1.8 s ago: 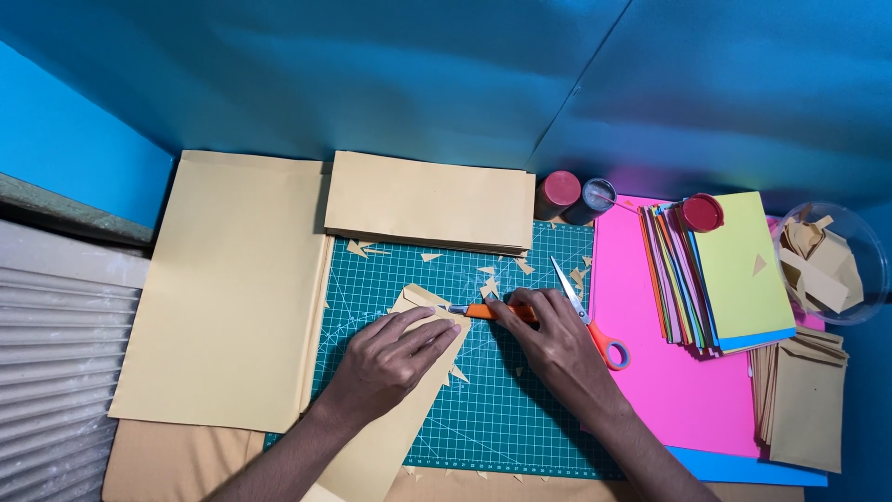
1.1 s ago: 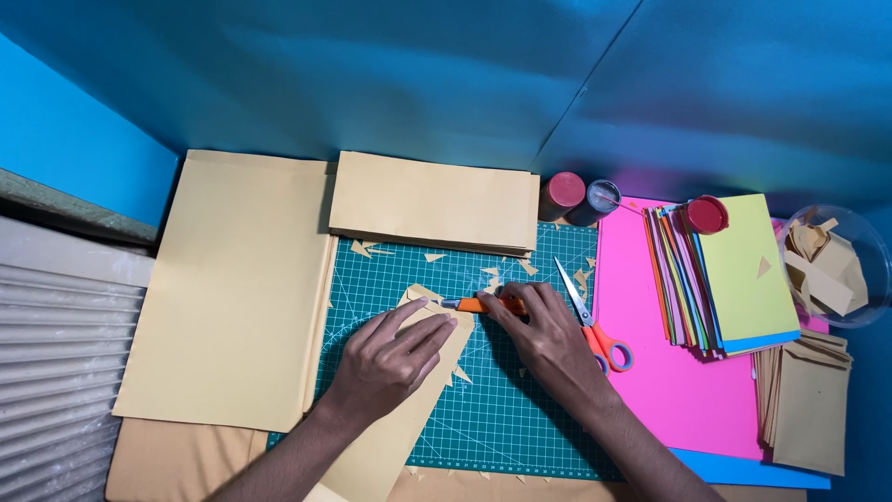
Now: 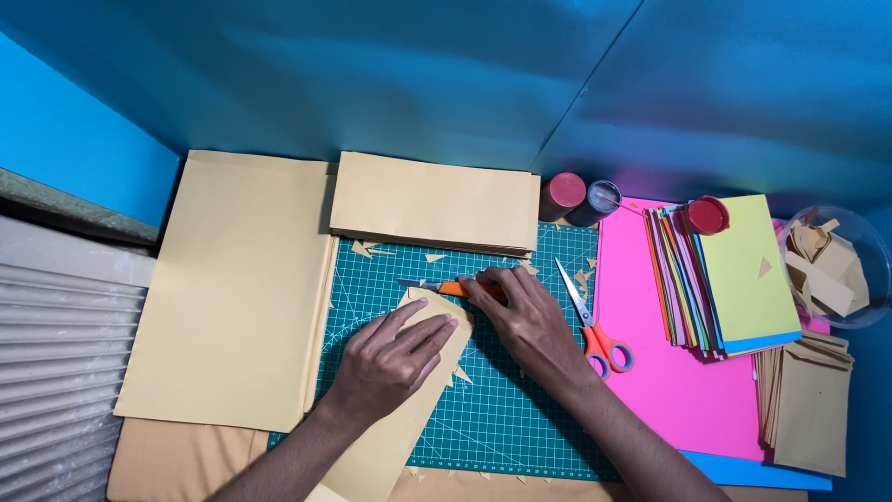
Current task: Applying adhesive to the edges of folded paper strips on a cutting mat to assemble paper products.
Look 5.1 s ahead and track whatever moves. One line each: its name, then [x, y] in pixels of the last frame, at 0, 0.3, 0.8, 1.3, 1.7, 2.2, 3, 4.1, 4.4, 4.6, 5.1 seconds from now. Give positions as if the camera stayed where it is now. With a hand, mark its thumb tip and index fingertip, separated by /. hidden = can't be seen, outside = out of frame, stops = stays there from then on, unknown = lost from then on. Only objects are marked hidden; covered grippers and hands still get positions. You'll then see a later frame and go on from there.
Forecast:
long tan paper envelope: [390, 416] [390, 417] [386, 404] [399, 387] [439, 376] [470, 386] [449, 292] [480, 370] [479, 387] stops
orange utility knife: [468, 290] [508, 293] [607, 297] [648, 279] [634, 307] stops
left hand: [435, 340]/[452, 321] [445, 369]/[481, 357] [422, 313]/[410, 270] [416, 287]/[412, 270] [432, 267]/[434, 248] [457, 284]/[459, 265] [347, 242]/[332, 206] [479, 312]/[470, 283] [463, 286]/[465, 279] [469, 302]/[467, 273] [470, 303]/[470, 289]
right hand: [490, 308]/[465, 275] [515, 311]/[504, 279] [608, 321]/[593, 298] [652, 332]/[659, 266] [560, 306]/[560, 267] [505, 289]/[504, 267] [521, 335]/[521, 270] [511, 293]/[513, 271] [493, 315]/[493, 288] [501, 313]/[499, 280] [506, 304]/[501, 295]

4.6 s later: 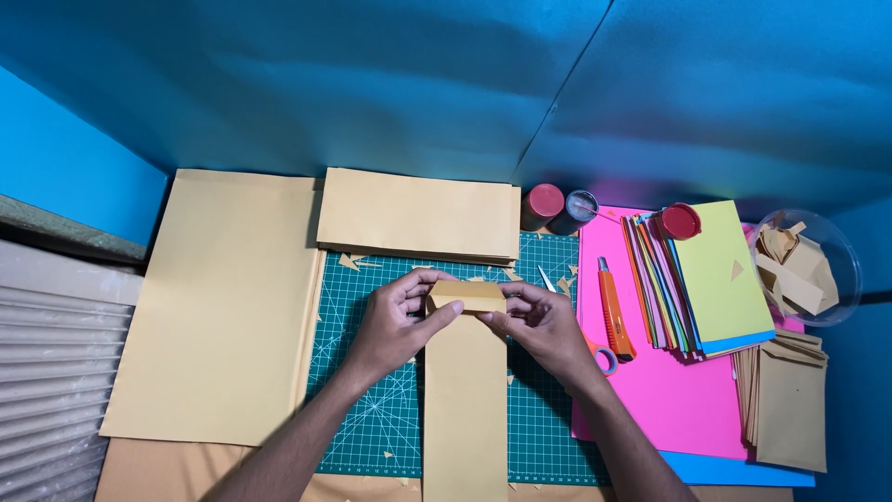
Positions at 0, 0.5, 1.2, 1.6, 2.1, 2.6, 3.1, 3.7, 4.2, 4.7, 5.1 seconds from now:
long tan paper envelope: [466, 393] [464, 397] [464, 404] [467, 408] [465, 408] [489, 395] [480, 396] [466, 402] [476, 395] [484, 391] [476, 396]
left hand: [455, 310]/[453, 282] [456, 311]/[456, 297] [454, 321]/[457, 324] [459, 326]/[456, 327] [467, 330]/[458, 337] [439, 315]/[440, 313] [436, 307]/[441, 306] [461, 322]/[458, 327] [438, 304]/[445, 293] [446, 306]/[451, 285] [439, 294]/[447, 296]
right hand: [486, 320]/[485, 288] [492, 311]/[487, 303] [483, 320]/[478, 318] [476, 328]/[472, 327] [475, 326]/[469, 326] [510, 302]/[502, 303] [505, 305]/[499, 306] [485, 315]/[480, 315] [508, 304]/[501, 298] [508, 312]/[504, 307] [493, 313]/[491, 311]

